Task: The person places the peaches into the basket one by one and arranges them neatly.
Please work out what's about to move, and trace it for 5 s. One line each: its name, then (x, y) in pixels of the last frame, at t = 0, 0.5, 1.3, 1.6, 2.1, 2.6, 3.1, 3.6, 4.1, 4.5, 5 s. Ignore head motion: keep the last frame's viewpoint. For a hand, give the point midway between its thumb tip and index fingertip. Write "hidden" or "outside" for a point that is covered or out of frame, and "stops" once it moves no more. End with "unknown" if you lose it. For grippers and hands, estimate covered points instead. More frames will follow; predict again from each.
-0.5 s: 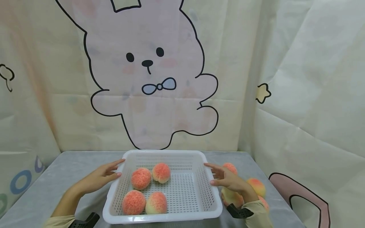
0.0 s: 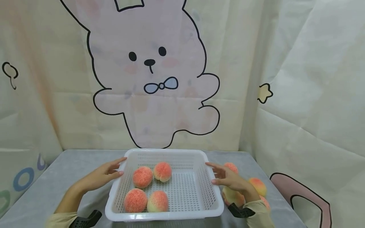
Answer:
yellow peach with red blush: (258, 186) (258, 186) (258, 186) (258, 186) (255, 186) (258, 174) (242, 157) (207, 152) (187, 162) (181, 168) (181, 174)
right hand: (210, 172) (214, 171) (255, 167) (259, 179) (259, 183) (260, 168) (245, 152) (211, 148) (189, 156) (182, 165) (182, 171)

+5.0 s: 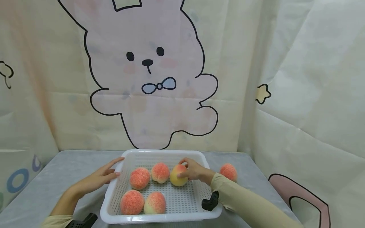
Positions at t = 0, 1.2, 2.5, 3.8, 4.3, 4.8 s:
pale cream peach: (231, 196) (231, 196) (231, 196) (233, 185) (231, 167) (217, 165)
right hand: (180, 172) (221, 150) (234, 190) (234, 184) (233, 166) (219, 164)

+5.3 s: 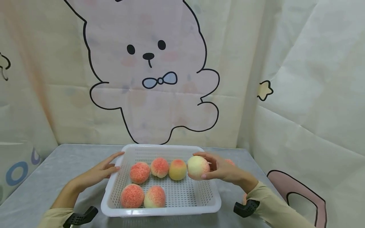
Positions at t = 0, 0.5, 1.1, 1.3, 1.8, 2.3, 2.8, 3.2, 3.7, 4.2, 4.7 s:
pale cream peach: (198, 168) (186, 173) (177, 180) (177, 183) (175, 185) (171, 186) stops
right hand: (199, 167) (185, 173) (175, 179) (175, 182) (174, 184) (173, 183) (181, 177) (192, 162) (222, 154) (234, 153) (231, 159)

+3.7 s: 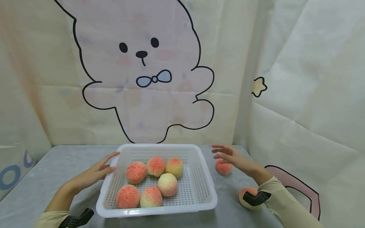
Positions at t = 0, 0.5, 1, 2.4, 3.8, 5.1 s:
small red-pink peach: (224, 166) (224, 166) (224, 166) (224, 157) (199, 159) (187, 174)
right hand: (217, 151) (229, 150) (227, 156) (225, 153) (200, 157) (187, 174)

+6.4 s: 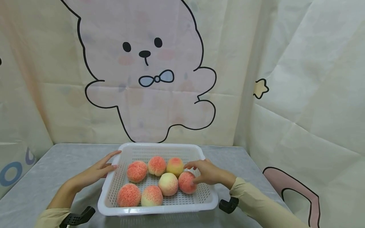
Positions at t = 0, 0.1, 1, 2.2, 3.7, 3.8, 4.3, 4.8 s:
large speckled pink and cream peach: (250, 199) (250, 199) (250, 199) (250, 199) (250, 199) (251, 199) (251, 198) (247, 188)
right hand: (190, 177) (189, 176) (203, 162) (232, 173) (252, 191) (251, 192) (251, 192) (248, 184)

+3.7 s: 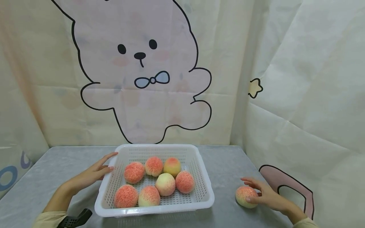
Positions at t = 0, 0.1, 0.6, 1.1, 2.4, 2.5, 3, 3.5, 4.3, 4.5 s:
large speckled pink and cream peach: (247, 197) (247, 196) (246, 195) (243, 186) (214, 174) (213, 173) (198, 177) (185, 184) (177, 193) (178, 194)
right hand: (248, 188) (248, 189) (247, 190) (244, 182) (216, 170) (213, 170) (198, 175) (184, 182) (176, 192) (176, 194)

